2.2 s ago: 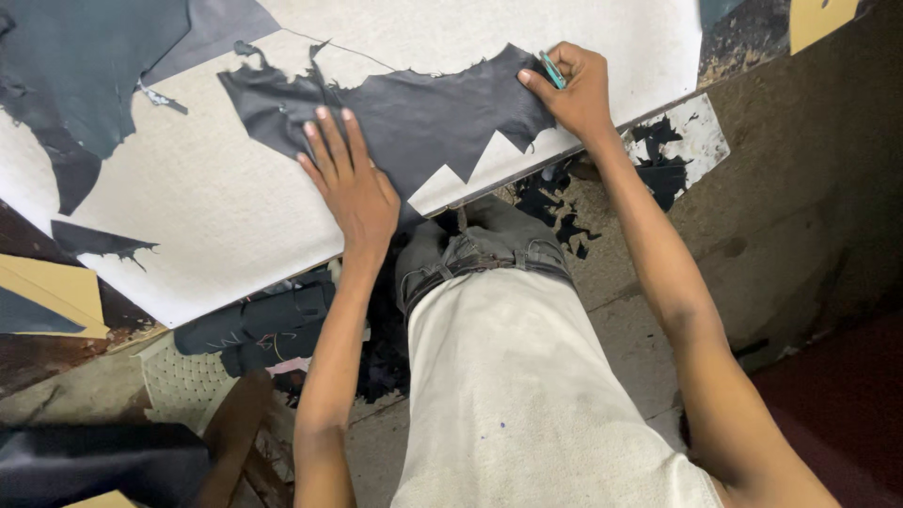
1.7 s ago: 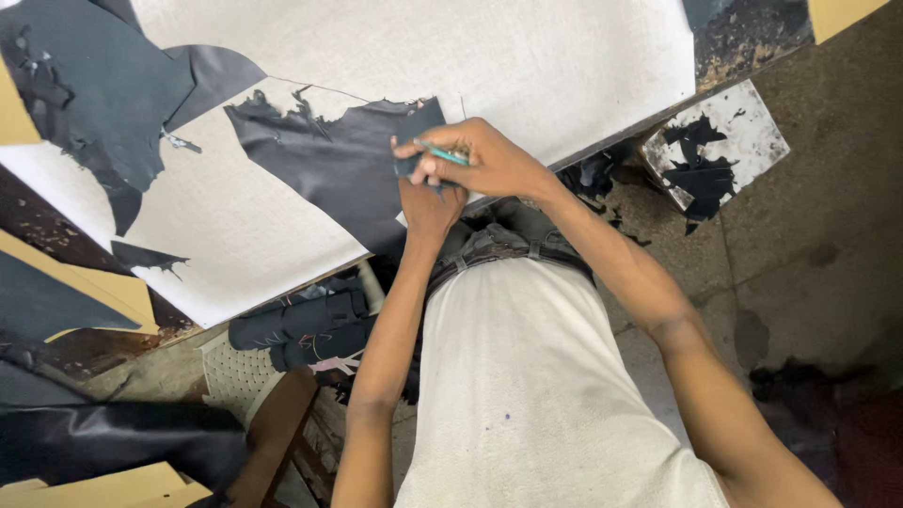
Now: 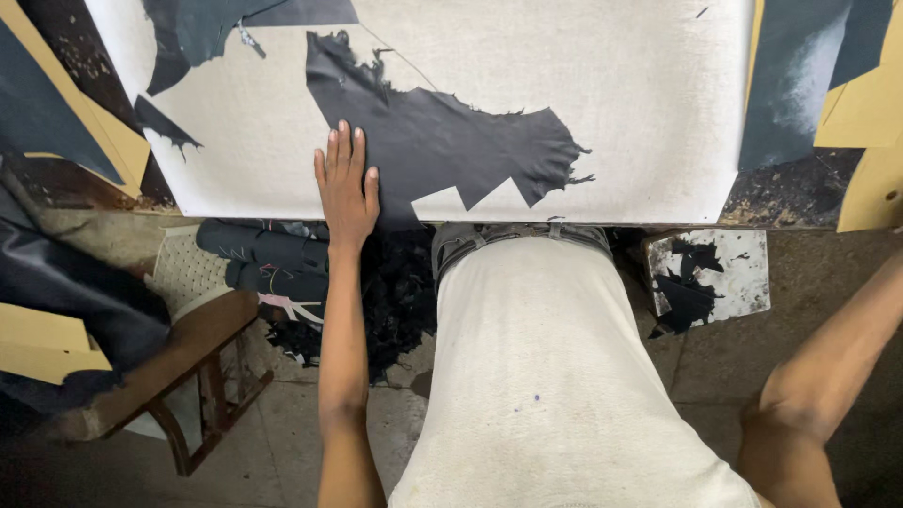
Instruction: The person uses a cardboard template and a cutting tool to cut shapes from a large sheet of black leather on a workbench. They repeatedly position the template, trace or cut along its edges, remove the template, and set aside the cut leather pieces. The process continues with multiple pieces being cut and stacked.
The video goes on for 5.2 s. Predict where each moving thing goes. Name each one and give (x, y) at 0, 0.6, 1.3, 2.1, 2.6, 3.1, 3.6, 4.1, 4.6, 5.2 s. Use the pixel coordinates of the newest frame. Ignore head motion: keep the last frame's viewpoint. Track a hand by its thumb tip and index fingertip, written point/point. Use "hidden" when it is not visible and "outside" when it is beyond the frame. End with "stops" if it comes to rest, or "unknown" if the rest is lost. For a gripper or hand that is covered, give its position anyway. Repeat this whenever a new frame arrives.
teal cutting knife: hidden (796, 203) (603, 141) (608, 132) (581, 163) (587, 113) (634, 140) (580, 173) (584, 175) (597, 171)
jagged black leather piece: (430, 141) (407, 117) stops
long narrow cardboard template: (861, 110) (826, 79) (480, 148) (465, 148) (449, 152) (443, 159) (457, 151) (456, 149) (471, 151) (484, 151)
left hand: (373, 161)/(358, 124) (377, 181)/(368, 157) (381, 182)/(385, 171) (372, 185)/(376, 176) (360, 189)/(367, 177) (516, 218)/(536, 168) (528, 205)/(549, 160) (519, 201)/(540, 158) (450, 214)/(421, 171) (460, 213)/(430, 168)
right hand: (850, 154)/outside (804, 141)/(835, 126) (572, 140)/(593, 135) (571, 152)/(595, 147) (556, 158)/(563, 148) (557, 99)/(573, 118) (609, 123)/(611, 132) (556, 169)/(571, 146) (560, 168)/(568, 164) (575, 161)/(582, 168)

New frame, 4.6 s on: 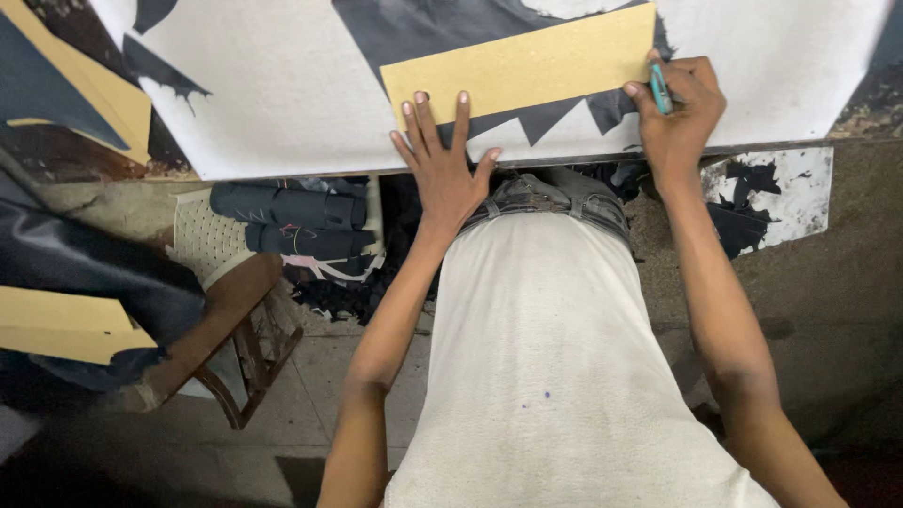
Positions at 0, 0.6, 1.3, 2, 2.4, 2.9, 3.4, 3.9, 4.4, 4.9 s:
teal cutting knife: (659, 86) (680, 79) (526, 39) (690, 18) (650, 36) (666, 81) (509, 176) (411, 106) (468, 123) (518, 138)
long narrow cardboard template: (519, 68) (535, 67) (582, 66) (509, 62) (501, 75) (494, 70) (529, 57) (557, 60) (510, 87) (562, 64)
left hand: (498, 148)/(463, 98) (511, 145)/(476, 93) (553, 163)/(525, 100) (565, 116)/(557, 55) (581, 80)/outside (585, 68)/outside (482, 65)/(454, 23) (480, 51)/(471, 33) (483, 49)/(472, 34) (510, 59)/(502, 45)
right hand: (628, 80)/(639, 74) (650, 68)/(660, 77) (466, 83)/(433, 49) (690, 30)/(686, 8) (649, 33)/(643, 26) (675, 95)/(669, 78) (510, 181)/(507, 165) (404, 87)/(401, 60) (453, 186)/(447, 144) (439, 155)/(425, 134)

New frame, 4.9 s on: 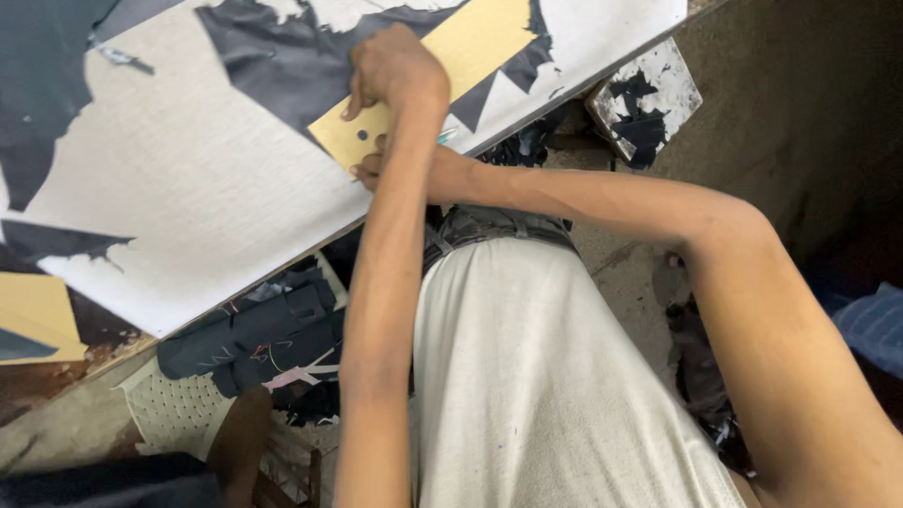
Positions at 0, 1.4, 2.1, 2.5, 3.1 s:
teal cutting knife: (443, 138) outside (544, 102) (633, 100) outside
jagged black leather piece: (296, 71) (296, 71) (296, 71) (314, 62) (396, 134)
long narrow cardboard template: (444, 59) (528, 142) (604, 82) outside outside
dark leather strip: hidden hidden (519, 125) (610, 67) outside
left hand: (398, 76)/(384, 68) (414, 168)/(407, 141) (438, 133)/(460, 113) (302, 64)/(256, 38) (428, 137)/(417, 132)
right hand: (380, 190)/(357, 177) (469, 34)/(478, 14) (538, 119)/(526, 94) (614, 105)/(611, 84) outside

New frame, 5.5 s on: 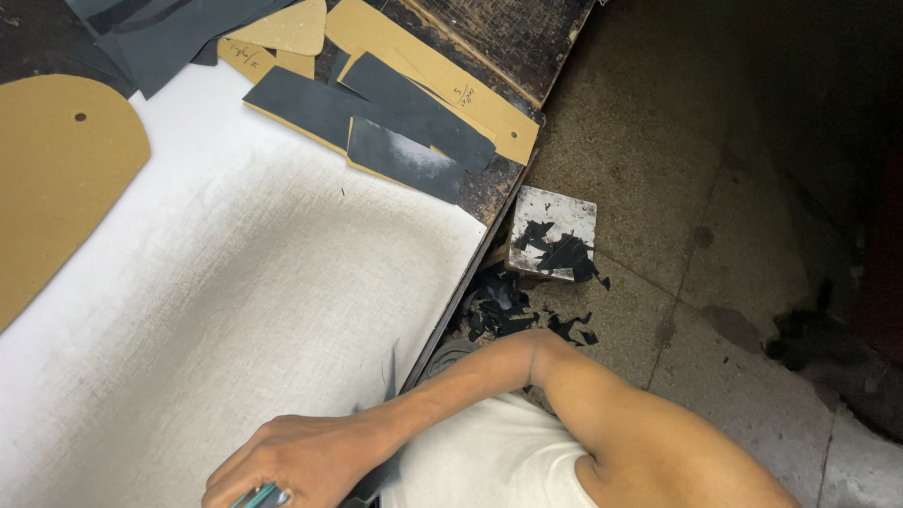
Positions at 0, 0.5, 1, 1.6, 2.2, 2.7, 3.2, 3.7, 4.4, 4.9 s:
teal cutting knife: (258, 497) (335, 305) (344, 287) (377, 287) (408, 263) (413, 285) (420, 277) (415, 280) (410, 298) (381, 374)
broad black leather piece: hidden (223, 360) (244, 365) (310, 359) (314, 393) (311, 364) (325, 353) (321, 366) (307, 366) (319, 453)
wide notched cardboard template: hidden outside outside outside outside outside outside outside outside (273, 451)
right hand: outside (310, 305)/(334, 323) (326, 295)/(352, 299) (369, 284)/(381, 289) (388, 267)/(391, 271) (408, 308)/(405, 289) (409, 303)/(408, 284) (404, 302)/(408, 287) (402, 315)/(403, 296) (356, 387)/(349, 383)

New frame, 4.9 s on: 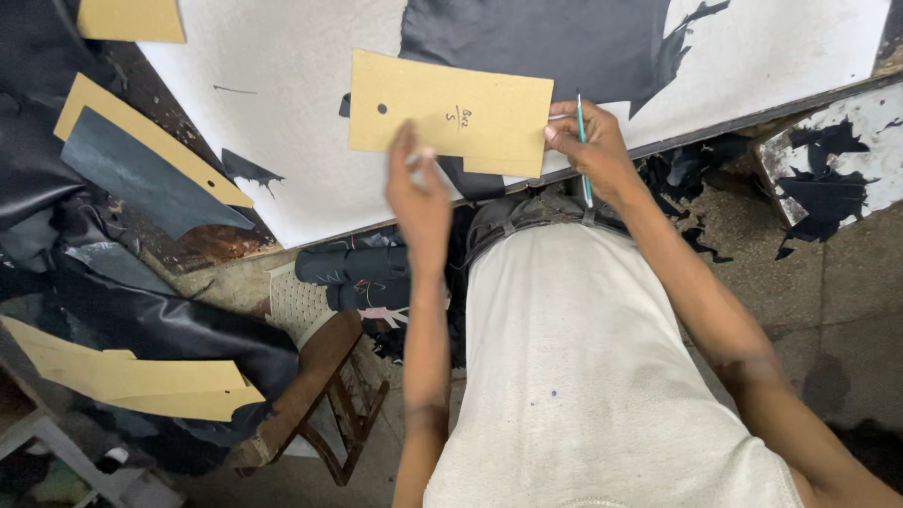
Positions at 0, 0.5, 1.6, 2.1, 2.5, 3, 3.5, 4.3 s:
teal cutting knife: (581, 134) (622, 160) (654, 60) (670, 90) (667, 92) (605, 205) (654, 98) (675, 124)
wide notched cardboard template: (451, 113) (504, 199) (527, 51) (531, 60) (530, 71) (527, 81) (527, 62) (515, 82)
left hand: (426, 157)/(407, 125) (428, 218)/(424, 200) (418, 117)/(403, 82) (443, 165)/(436, 144) (444, 168)/(437, 148) (446, 167)/(423, 140) (450, 166)/(432, 137) (441, 177)/(440, 153)
right hand: (550, 124)/(543, 114) (592, 167)/(585, 161) (630, 54)/(649, 13) (631, 95)/(650, 54) (635, 94)/(650, 61) (526, 173)/(543, 142) (618, 101)/(618, 76) (634, 110)/(640, 100)

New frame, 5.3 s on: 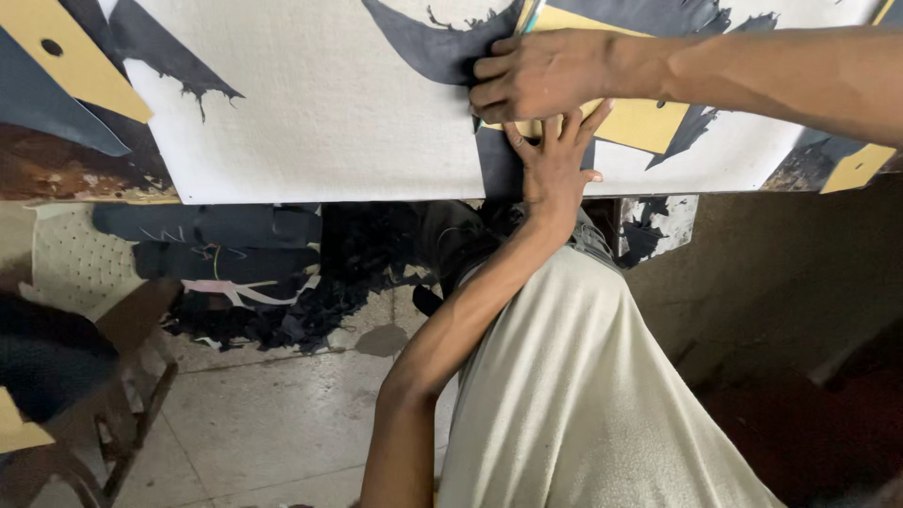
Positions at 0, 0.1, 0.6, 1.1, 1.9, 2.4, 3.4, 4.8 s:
teal cutting knife: (531, 17) (540, 20) outside (608, 34) (658, 79) (663, 103) hidden hidden
broad black leather piece: (459, 54) (459, 54) (459, 54) (459, 54) (459, 54) (459, 54) (579, 2) hidden
wide notched cardboard template: (600, 92) (610, 92) (591, 87) (568, 86) (534, 79) (537, 80) (532, 72) (538, 68)
left hand: (596, 179)/(605, 99) (600, 179)/(610, 97) (595, 185)/(619, 100) (580, 178)/(594, 105) (583, 144)/(654, 59) (581, 144)/(652, 58) (571, 132)/(638, 52) (544, 111)/(641, 51)
right hand: (529, 113)/(490, 110) (533, 115)/(501, 111) (604, 0)/outside (606, 70)/(600, 33) (658, 85)/(663, 72) (661, 98)/(673, 80) (668, 82)/(665, 92) (684, 140)/(698, 106)

